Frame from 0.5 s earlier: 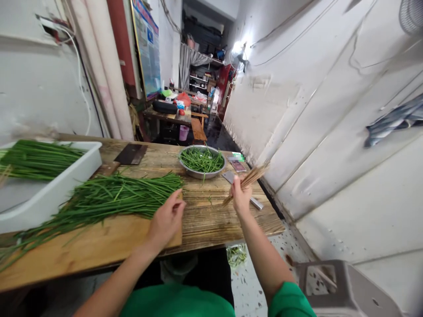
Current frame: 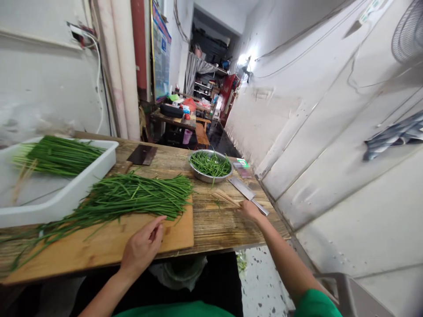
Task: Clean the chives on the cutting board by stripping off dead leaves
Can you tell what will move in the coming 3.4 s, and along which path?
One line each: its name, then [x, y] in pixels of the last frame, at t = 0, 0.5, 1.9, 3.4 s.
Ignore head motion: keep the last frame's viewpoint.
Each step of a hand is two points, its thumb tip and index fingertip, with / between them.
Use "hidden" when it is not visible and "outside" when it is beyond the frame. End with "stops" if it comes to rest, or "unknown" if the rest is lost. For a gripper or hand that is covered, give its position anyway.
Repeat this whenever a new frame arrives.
pile of long loose chives: [135, 196] [135, 196] [142, 192] [148, 197]
left hand: [162, 227]/[164, 216] [162, 223]/[164, 219] [183, 205]/[185, 179] [174, 227]/[175, 225]
right hand: [236, 209]/[241, 211] [238, 209]/[237, 203] [242, 225]/[241, 227] [227, 251]/[218, 241]

